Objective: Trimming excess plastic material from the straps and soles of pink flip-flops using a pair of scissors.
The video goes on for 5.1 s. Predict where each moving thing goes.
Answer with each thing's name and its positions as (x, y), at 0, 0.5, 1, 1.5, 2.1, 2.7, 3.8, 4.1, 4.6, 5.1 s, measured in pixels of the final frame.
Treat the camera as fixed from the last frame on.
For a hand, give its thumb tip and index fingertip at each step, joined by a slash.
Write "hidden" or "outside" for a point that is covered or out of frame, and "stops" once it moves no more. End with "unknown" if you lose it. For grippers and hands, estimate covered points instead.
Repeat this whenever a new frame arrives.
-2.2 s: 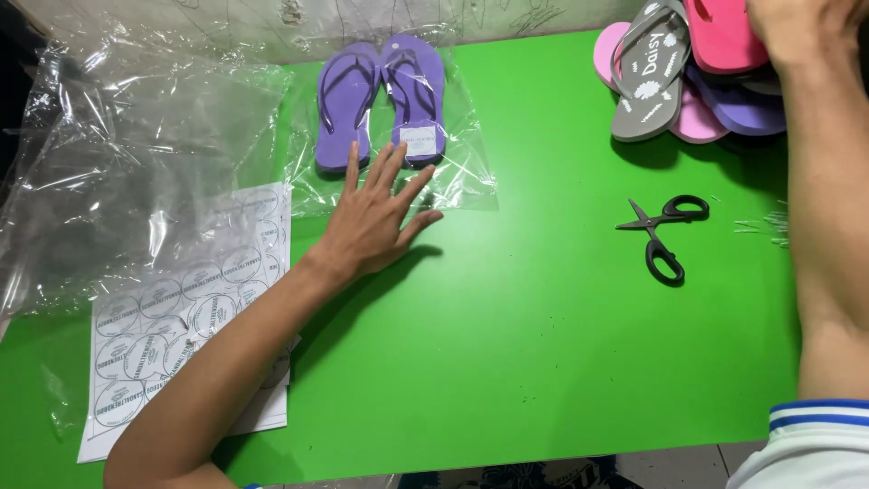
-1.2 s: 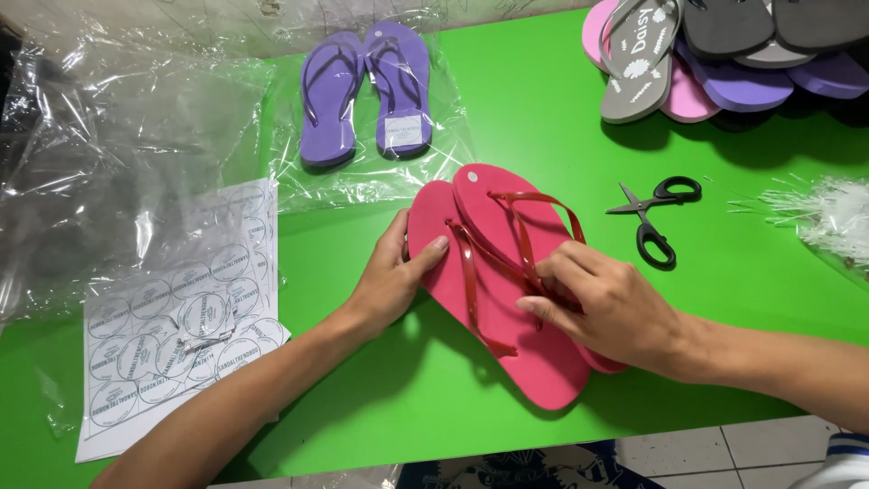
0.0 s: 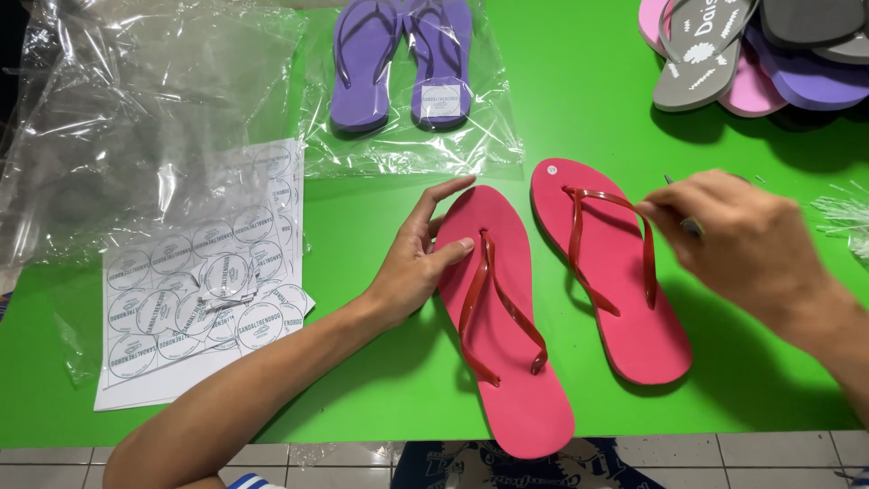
pink flip-flop without sticker: (500, 321) (496, 304) (501, 304) (515, 305) (459, 317) (441, 330) (482, 326) (459, 320) (452, 321) (449, 326)
black-handled scissors: (692, 202) (692, 202) (687, 200) (692, 206) (699, 203) (670, 199) (555, 234) (555, 210) (546, 226) (544, 227)
left hand: (474, 237)/(473, 182) (478, 235)/(475, 219) (471, 244)/(466, 199) (485, 263)/(471, 218) (432, 242)/(442, 186) (405, 210)/(466, 229) (487, 232)/(496, 212) (468, 216)/(481, 193) (496, 245)/(501, 241) (500, 253)/(511, 252)
right hand: (642, 226)/(653, 211) (711, 228)/(723, 192) (720, 230)/(714, 184) (731, 209)/(713, 175) (729, 216)/(704, 181) (692, 226)/(664, 177) (511, 250)/(538, 213) (542, 241)/(565, 186) (573, 223)/(567, 206) (571, 221)/(561, 205)

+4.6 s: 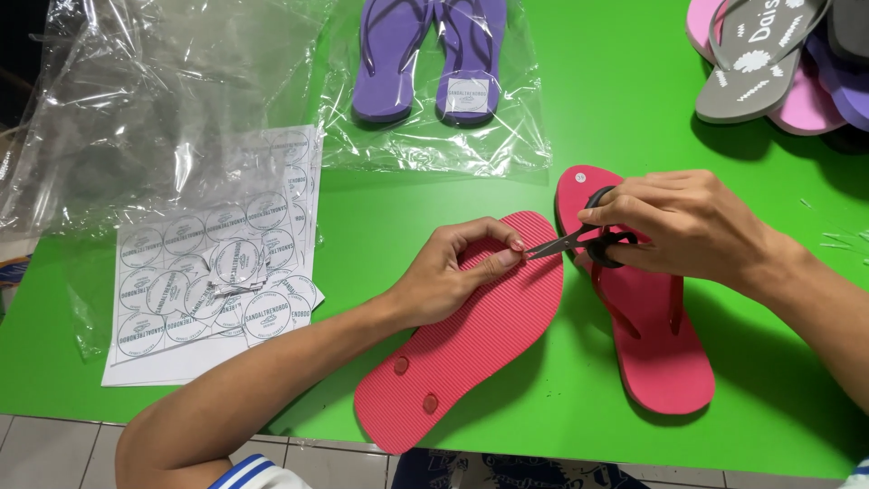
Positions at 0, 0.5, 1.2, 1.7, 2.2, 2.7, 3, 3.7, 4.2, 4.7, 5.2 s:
pink flip-flop without sticker: (464, 333) (461, 338) (458, 341) (456, 338) (455, 341) (447, 347) (450, 340) (453, 279) (457, 244) (499, 149) (481, 168)
black-handled scissors: (573, 242) (572, 244) (575, 246) (576, 251) (580, 261) (587, 279) (585, 267) (588, 221) (543, 303) (596, 233) (576, 250)
left hand: (518, 258)/(523, 254) (521, 267)/(532, 266) (520, 267)/(532, 270) (522, 269)/(526, 266) (525, 282)/(532, 276) (528, 300)/(537, 297) (526, 285)/(533, 282) (467, 195)/(471, 182) (410, 170)/(406, 151) (506, 251)/(496, 192) (519, 271)/(506, 228)
right hand: (600, 239)/(597, 220) (599, 237)/(590, 220) (601, 239)/(593, 228) (605, 256)/(597, 234) (612, 267)/(597, 244) (624, 286)/(602, 262) (622, 275)/(603, 251) (606, 244)/(614, 216) (525, 342)/(539, 291) (566, 271)/(605, 229) (551, 286)/(587, 246)

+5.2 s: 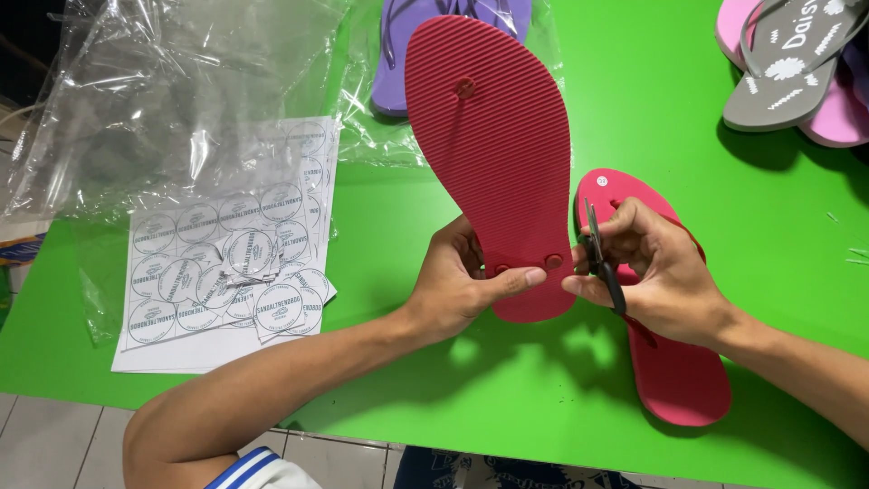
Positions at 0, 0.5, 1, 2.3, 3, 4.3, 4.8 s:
pink flip-flop without sticker: (505, 168) (457, 156) (442, 161) (449, 233) (444, 229) stops
black-handled scissors: (597, 255) (579, 271) (577, 285) (590, 278) (605, 278) stops
left hand: (541, 275)/(528, 230) (523, 243)/(515, 214) (522, 244)/(517, 226) (515, 261)/(514, 230) (515, 265)/(519, 237) (525, 275)/(531, 238) (523, 273)/(528, 237)
right hand: (570, 291)/(609, 252) (566, 316)/(607, 278) (559, 330)/(597, 295) (561, 312)/(619, 279) (590, 333)/(636, 280) (595, 307)/(628, 270) (601, 315)/(628, 274)

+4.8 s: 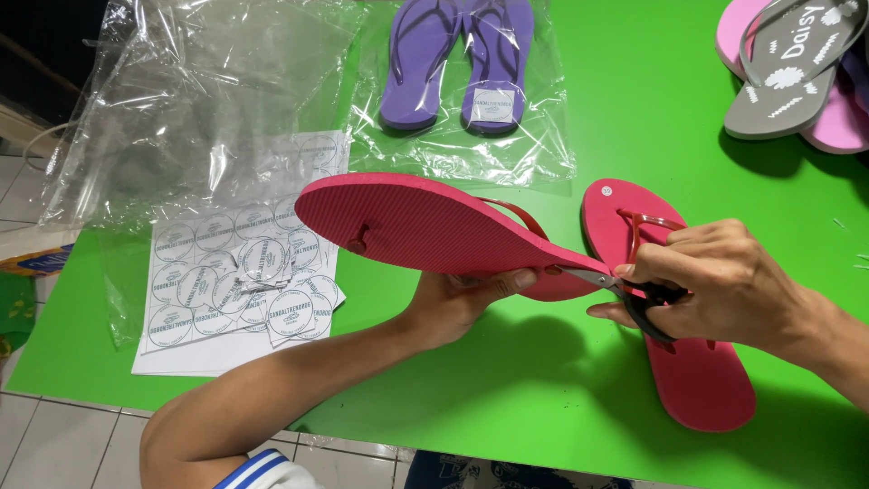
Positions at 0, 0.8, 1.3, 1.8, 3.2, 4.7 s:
pink flip-flop without sticker: (445, 235) (449, 227) (438, 198) (471, 189) (515, 162) (556, 160)
black-handled scissors: (611, 284) (606, 292) (589, 294) (593, 302) stops
left hand: (525, 279)/(530, 244) (530, 285)/(534, 246) (533, 285)/(529, 243) (545, 292)/(546, 271) (543, 292)/(533, 248) (541, 292)/(538, 241)
right hand: (603, 320)/(628, 279) (596, 333)/(629, 288) (571, 331)/(629, 304) (582, 343)/(625, 298) (573, 332)/(619, 297) (573, 334)/(618, 294)

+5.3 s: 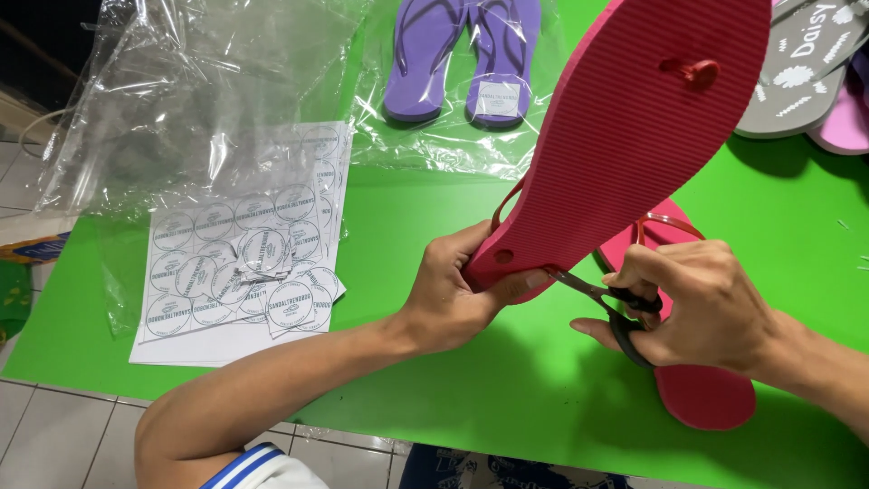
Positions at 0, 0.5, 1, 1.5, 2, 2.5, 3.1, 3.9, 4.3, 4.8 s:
pink flip-flop without sticker: (618, 147) (610, 152) (629, 156) (644, 155) (612, 147) (639, 155) (622, 136) (614, 136) (652, 154) (657, 155)
left hand: (544, 282)/(537, 255) (542, 284)/(539, 254) (543, 291)/(542, 259) (541, 289)/(540, 259) (539, 282)/(537, 250) (544, 287)/(540, 255) (530, 268)/(529, 222) (532, 270)/(522, 222) (541, 284)/(535, 238) (541, 288)/(535, 242)
right hand: (579, 334)/(629, 292) (567, 341)/(623, 306) (574, 334)/(628, 298) (585, 343)/(631, 305) (576, 308)/(635, 287) (591, 313)/(636, 295) (574, 326)/(621, 287) (577, 332)/(621, 288) stops

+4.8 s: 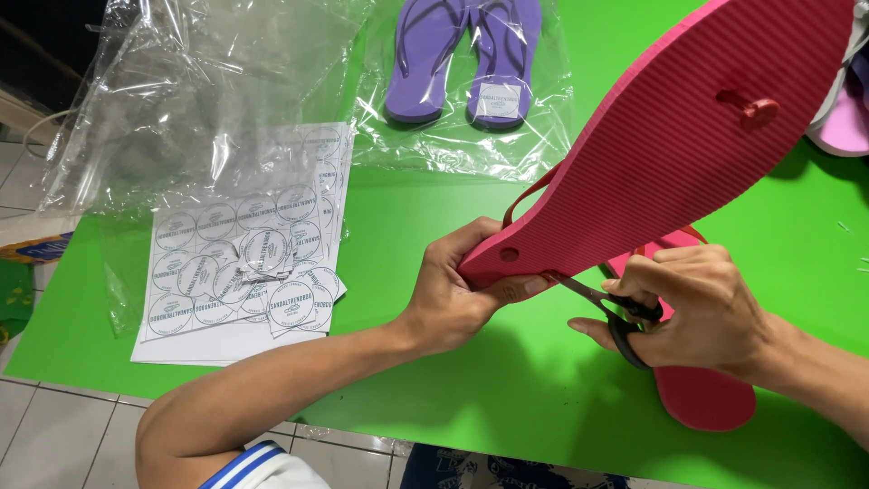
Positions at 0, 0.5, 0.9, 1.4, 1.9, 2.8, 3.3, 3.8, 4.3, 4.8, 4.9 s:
pink flip-flop without sticker: (656, 156) (654, 157) (669, 166) (662, 161) (659, 162) (661, 158) (661, 173) (660, 185) (631, 164) (618, 140) (604, 138)
black-handled scissors: (597, 297) (598, 295) (596, 298) (596, 297) (596, 296) (597, 297) (596, 294) (598, 295) (600, 276) (594, 291) (597, 288)
left hand: (541, 288)/(536, 243) (538, 287)/(533, 238) (542, 288)/(539, 240) (542, 288)/(536, 238) (539, 284)/(534, 238) (541, 289)/(536, 243) (542, 288)/(536, 243) (540, 291)/(533, 247) (539, 280)/(532, 238) (526, 259)/(518, 212) (524, 252)/(520, 204)
right hand: (580, 333)/(620, 297) (582, 324)/(629, 305) (580, 329)/(620, 291) (578, 340)/(636, 309) (582, 331)/(634, 307) (578, 322)/(628, 283) (577, 319)/(623, 280) (587, 324)/(623, 283) (622, 277)/(630, 268) (614, 284)/(615, 265) (623, 275)/(617, 256)

